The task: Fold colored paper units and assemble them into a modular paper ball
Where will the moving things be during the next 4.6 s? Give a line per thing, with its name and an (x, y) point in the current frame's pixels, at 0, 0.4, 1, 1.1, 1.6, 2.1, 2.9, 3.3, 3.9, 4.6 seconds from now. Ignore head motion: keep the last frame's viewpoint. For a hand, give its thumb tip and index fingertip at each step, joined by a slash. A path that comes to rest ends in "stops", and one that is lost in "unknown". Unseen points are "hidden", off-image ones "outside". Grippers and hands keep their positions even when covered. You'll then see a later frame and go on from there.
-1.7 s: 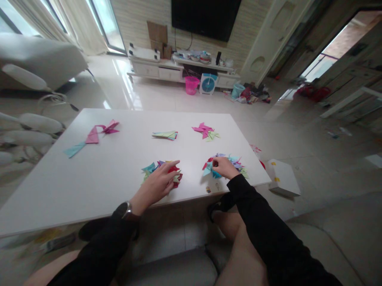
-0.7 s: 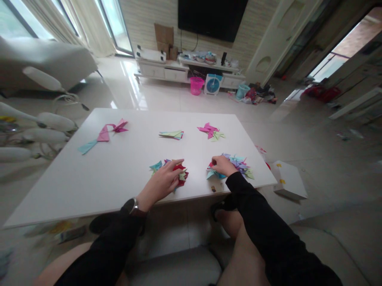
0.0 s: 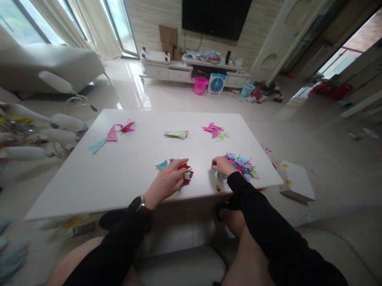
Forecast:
pink folded paper triangle: (112, 135) (112, 135) (112, 135) (112, 135) (112, 135) (112, 135) (131, 134) (184, 153) (180, 151) (175, 147)
small light teal origami piece: (215, 172) (214, 169) (217, 167) (219, 165) hidden hidden hidden hidden hidden hidden
left hand: (182, 177)/(190, 175) (181, 176)/(189, 174) (181, 177)/(189, 175) (181, 177)/(189, 175) (160, 159)/(164, 153) (122, 147)/(119, 146) (126, 129)/(126, 129) (174, 149)/(169, 150) (162, 151)/(160, 155) (175, 155)/(177, 157)
right hand: (215, 166)/(213, 167) (217, 165)/(214, 163) (223, 166)/(220, 167) (226, 166)/(223, 166) (200, 165)/(199, 164) (192, 167)/(192, 168) (180, 163)/(181, 165) (192, 150)/(189, 151) (188, 146)/(190, 151) (189, 149)/(192, 150)

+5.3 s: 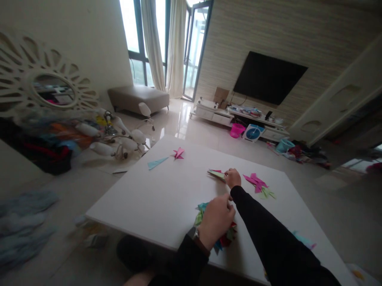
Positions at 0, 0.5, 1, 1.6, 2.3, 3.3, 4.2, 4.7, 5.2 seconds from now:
pink folded paper triangle: (180, 153) (180, 153) (180, 153) (181, 153) (205, 175) (218, 177) (221, 174) stops
small magenta origami crane: (178, 156) (178, 156) (178, 156) (178, 156) (178, 156) (178, 156) (178, 156) (178, 156) (189, 165)
left hand: (230, 207)/(234, 202) (227, 204)/(230, 200) (226, 200)/(230, 196) (205, 182)/(208, 181) (209, 180)/(205, 176) (203, 170)/(202, 173) (201, 172)/(201, 174) (199, 171)/(199, 173) (194, 171)/(194, 173)
right hand: (227, 174)/(225, 175) (222, 179)/(221, 179) (212, 171)/(211, 170) (179, 165)/(174, 158) (202, 166)/(203, 166) (224, 175)/(224, 172) (221, 171)/(220, 170) (177, 165)/(177, 157) (191, 164)/(190, 164)

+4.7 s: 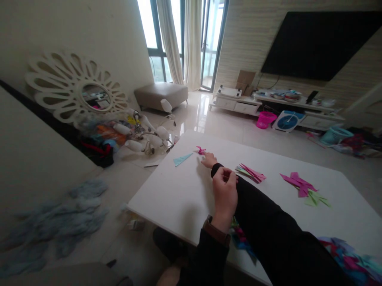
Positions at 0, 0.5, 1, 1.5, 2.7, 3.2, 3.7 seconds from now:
small magenta origami crane: (201, 151) (215, 162) outside outside (365, 255) stops
left hand: (234, 172)/(234, 175) (229, 173)/(230, 175) (257, 189)/(256, 189) (269, 197)/(266, 197) unknown
right hand: (202, 161)/(202, 153) (218, 160)/(217, 160) outside outside unknown

